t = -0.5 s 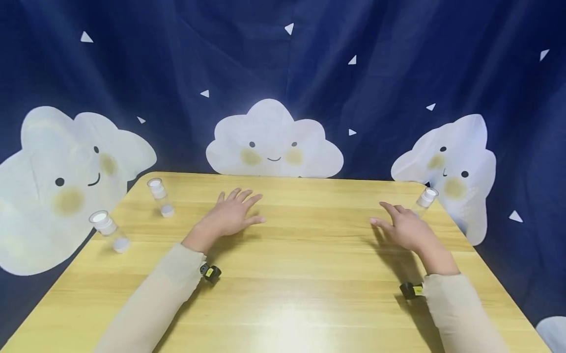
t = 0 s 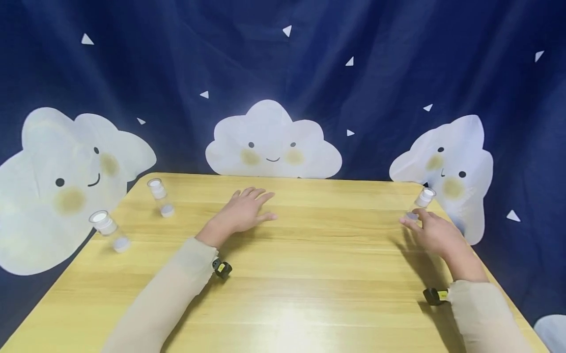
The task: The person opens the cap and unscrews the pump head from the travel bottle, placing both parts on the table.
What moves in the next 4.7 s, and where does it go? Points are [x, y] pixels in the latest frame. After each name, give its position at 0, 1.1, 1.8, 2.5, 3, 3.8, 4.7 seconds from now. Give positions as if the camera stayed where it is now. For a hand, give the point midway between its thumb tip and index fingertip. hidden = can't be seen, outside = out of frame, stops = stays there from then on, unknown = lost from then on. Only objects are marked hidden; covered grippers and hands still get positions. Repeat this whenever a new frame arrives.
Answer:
clear travel bottle with white base: [417, 210] [416, 210] [414, 211] [401, 213] [387, 213] [366, 217] [365, 218]
clear plastic cap: [426, 196] [426, 196] [424, 196] [410, 196] [395, 198] [374, 202] [369, 201]
white pump head: [424, 198] [424, 199] [422, 198] [409, 199] [394, 200] [373, 204] [369, 203]
left hand: [273, 204] [294, 198] [311, 201] [322, 207] [330, 211] [346, 212] [363, 218]
right hand: [408, 215] [422, 206] [418, 206] [406, 208] [392, 209] [368, 213] [366, 211]

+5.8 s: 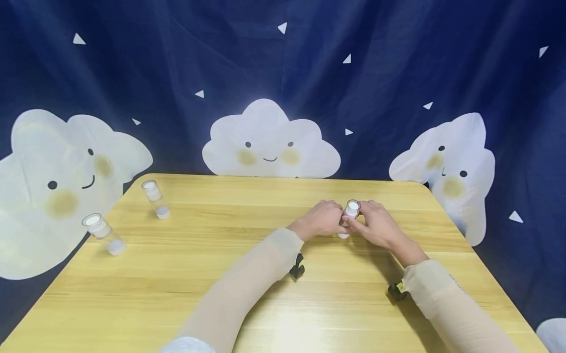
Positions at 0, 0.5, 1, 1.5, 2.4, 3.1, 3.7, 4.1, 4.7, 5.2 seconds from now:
clear travel bottle with white base: [346, 226] [336, 228] [320, 231] [303, 235] [275, 237] [257, 230] stops
clear plastic cap: [352, 208] [341, 211] [324, 213] [306, 217] [276, 218] [257, 212] stops
white pump head: [351, 210] [340, 213] [324, 215] [305, 219] [276, 220] [257, 214] stops
left hand: [345, 228] [337, 228] [324, 231] [308, 237] [277, 240] [261, 229] [262, 228] [261, 230] stops
right hand: [346, 217] [334, 219] [318, 222] [297, 226] [268, 225] [250, 219] stops

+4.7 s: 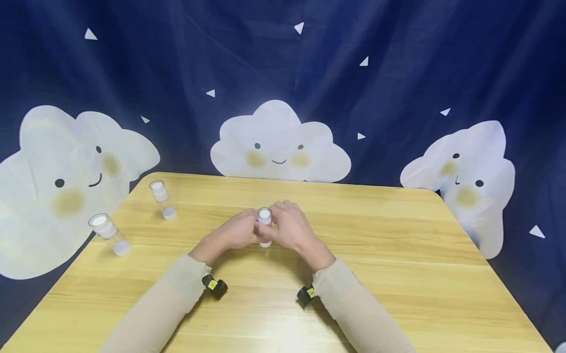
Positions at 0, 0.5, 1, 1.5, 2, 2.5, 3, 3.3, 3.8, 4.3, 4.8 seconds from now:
clear plastic cap: [264, 216] [266, 215] [265, 215] [265, 215] [265, 214] [264, 214] [270, 197] [277, 201] [287, 206] [296, 210] [307, 211]
right hand: [262, 226] [263, 224] [264, 223] [264, 223] [264, 222] [263, 223] [272, 206] [277, 209] [285, 214] [295, 218] [305, 220]

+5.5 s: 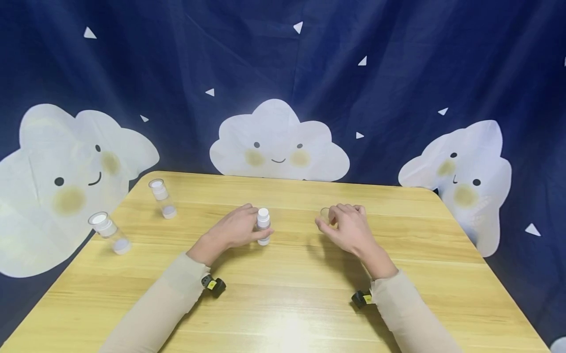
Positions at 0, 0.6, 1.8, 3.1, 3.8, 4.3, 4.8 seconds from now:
clear plastic cap: [325, 216] [338, 220] [345, 232] hidden [344, 234] stops
right hand: [323, 224] [334, 229] [344, 242] [299, 225] [267, 221] [260, 222] [259, 222]

